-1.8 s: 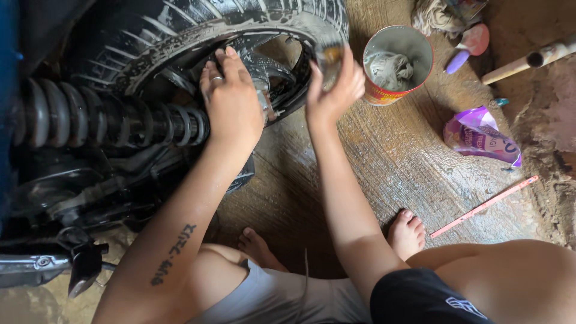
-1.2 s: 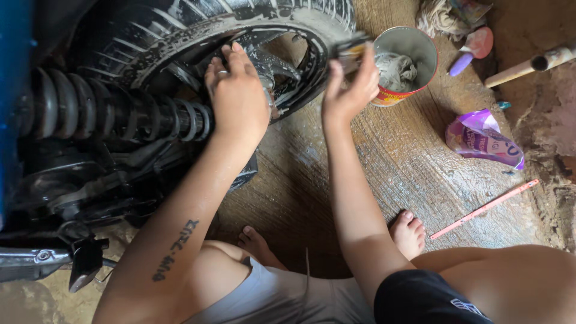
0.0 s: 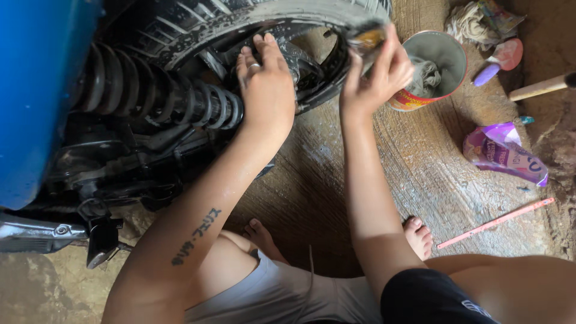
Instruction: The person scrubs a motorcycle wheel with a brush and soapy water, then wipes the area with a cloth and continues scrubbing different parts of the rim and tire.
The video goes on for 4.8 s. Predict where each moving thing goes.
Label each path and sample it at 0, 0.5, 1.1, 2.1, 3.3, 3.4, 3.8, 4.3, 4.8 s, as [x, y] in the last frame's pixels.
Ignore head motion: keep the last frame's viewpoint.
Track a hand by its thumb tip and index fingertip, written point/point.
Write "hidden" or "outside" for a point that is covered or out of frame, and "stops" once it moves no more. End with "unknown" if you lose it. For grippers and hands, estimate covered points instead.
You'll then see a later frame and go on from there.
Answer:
wooden scrub brush: [365, 39] [348, 41] [233, 57] [365, 71] [330, 107] [322, 111] [376, 66] [384, 63] [384, 66]
left hand: [276, 71]/[263, 37] [274, 74]/[264, 39] [301, 63]/[282, 40] [284, 74]/[276, 40] [283, 71]/[275, 39] stops
right hand: [348, 45]/[382, 17] [334, 42]/[362, 17] [259, 59]/[237, 38] [348, 71]/[388, 64] [316, 108]/[331, 107] [311, 110]/[325, 111] [356, 71]/[375, 69] [358, 68]/[374, 66] [362, 69]/[374, 72]

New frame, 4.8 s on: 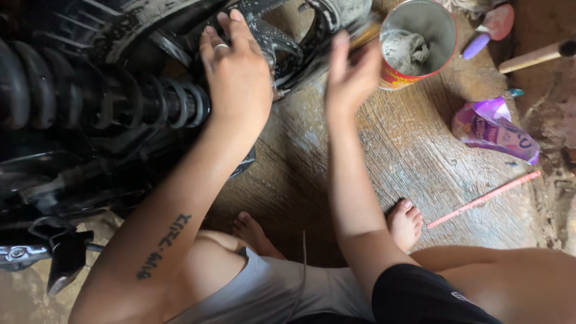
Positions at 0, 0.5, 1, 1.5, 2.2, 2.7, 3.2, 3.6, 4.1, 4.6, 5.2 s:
wooden scrub brush: [362, 38] [342, 51] [332, 51] [340, 45] [365, 18] [366, 20] [277, 95] [341, 63] [323, 81] [313, 85] [304, 87]
left hand: [246, 49]/[230, 14] [245, 56]/[229, 16] [245, 56]/[231, 19] [245, 59]/[229, 18] [246, 57]/[228, 16] [249, 56]/[233, 17] [257, 58]/[243, 34] [264, 63]/[243, 33] [264, 64]/[238, 24] [260, 58]/[234, 12] [256, 59]/[232, 14]
right hand: [337, 43]/[352, 46] [316, 58]/[340, 53] [312, 59]/[337, 50] [318, 52]/[345, 43] [339, 32]/[361, 26] [347, 25]/[370, 18] [263, 105]/[280, 101] [325, 66]/[329, 73] [308, 78]/[321, 80] [300, 82]/[314, 82] [289, 87]/[307, 86]

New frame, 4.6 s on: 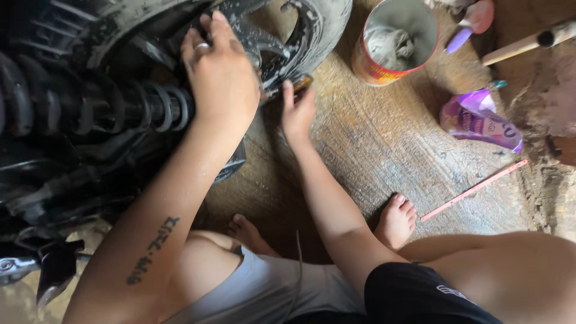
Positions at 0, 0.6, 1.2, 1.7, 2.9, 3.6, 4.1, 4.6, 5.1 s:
wooden scrub brush: [301, 84] [292, 86] [319, 57] [305, 80] [324, 55] [262, 106] [269, 105] [276, 105] hidden
left hand: [243, 59]/[215, 14] [239, 59]/[213, 16] [231, 55]/[211, 17] [238, 59]/[214, 14] [234, 57]/[214, 13] [235, 59]/[216, 27] [236, 60]/[222, 34] [239, 62]/[217, 34] [337, 91]/[301, 64]
right hand: [288, 81]/[301, 81] [276, 86]/[295, 85] [300, 59]/[325, 52] [293, 77]/[313, 72] [321, 51]/[320, 61] [252, 116]/[269, 111] [253, 118]/[259, 110] [267, 118]/[285, 104] [376, 44]/[346, 36]

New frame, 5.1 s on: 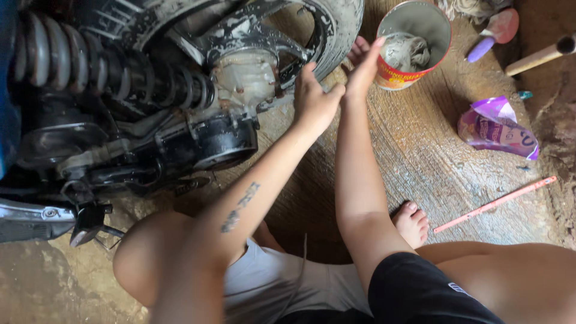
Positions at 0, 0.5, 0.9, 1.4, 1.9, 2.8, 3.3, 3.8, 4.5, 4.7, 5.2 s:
wooden scrub brush: hidden hidden hidden hidden hidden hidden [321, 89] [291, 75] [283, 104] [280, 112] [260, 113]
motorcycle wheel with tire: [239, 31] [243, 24] [245, 29] [244, 42] [245, 45] [237, 44] stops
left hand: [341, 85]/[310, 60] [344, 52]/[304, 50] [338, 45]/[309, 49] [339, 57]/[306, 58] [348, 45]/[336, 42] [291, 49]/[266, 27] [251, 45]/[211, 11] [244, 49]/[221, 13] unknown
right hand: [383, 44]/[357, 39] [358, 45]/[344, 33] [356, 42]/[343, 33] [351, 47]/[339, 37] [378, 24]/[357, 17] [314, 105]/[324, 99] [321, 93]/[327, 89] [307, 73]/[295, 78] [274, 107]/[287, 101] [272, 110]/[289, 105] [251, 112]/[267, 110]

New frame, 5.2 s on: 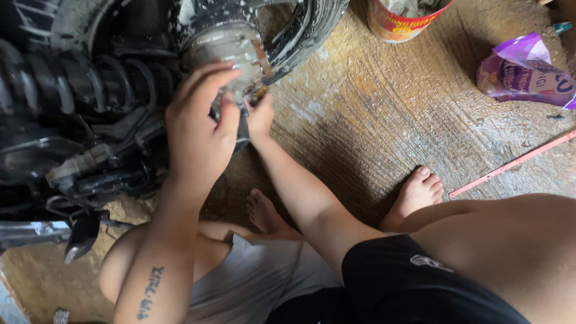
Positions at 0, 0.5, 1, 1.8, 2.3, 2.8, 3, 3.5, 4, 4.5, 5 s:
wooden scrub brush: [256, 93] [280, 79] [299, 55] outside [263, 65] [275, 48] [273, 24] [273, 45] [284, 35] [285, 28] [280, 62]
left hand: [225, 95]/[234, 71] [233, 98]/[241, 75] [229, 97]/[236, 74] [235, 95]/[244, 73] [233, 90]/[240, 66] [227, 84]/[235, 60] [231, 78]/[238, 60] [226, 84]/[232, 64] [230, 89]/[236, 71] [222, 89]/[229, 70] [222, 89]/[226, 69]
right hand: [246, 93]/[263, 89] [265, 76]/[287, 77] [279, 53]/[305, 48] [294, 6]/outside [253, 85]/[272, 63] [279, 69]/[292, 36] [284, 54]/[286, 22] [283, 85]/[278, 53] [283, 69]/[296, 42] [302, 70]/[297, 44] [296, 79]/[284, 57]

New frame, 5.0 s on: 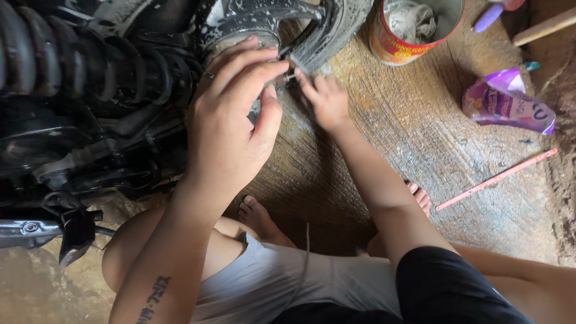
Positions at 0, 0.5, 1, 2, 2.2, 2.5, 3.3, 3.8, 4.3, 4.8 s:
wooden scrub brush: [296, 67] [285, 78] [275, 88] [307, 79] [311, 73] [319, 63] [353, 38] [354, 4] [337, 46] [366, 12]
left hand: [268, 91]/[278, 72] [272, 89]/[283, 71] [261, 91]/[274, 74] [259, 97]/[272, 81] [264, 97]/[277, 82] [261, 96]/[275, 77] [266, 96]/[280, 76] [268, 101]/[284, 78] [272, 98]/[287, 73] [274, 95]/[289, 69]
right hand: [309, 86]/[302, 63] [261, 104]/[264, 93] [272, 105]/[279, 87] [289, 78]/[292, 82] [249, 96]/[258, 96] [297, 63]/[303, 68] [329, 37]/[366, 36] [321, 16]/[372, 17] [316, 41]/[348, 52] [373, 10]/[349, 12]

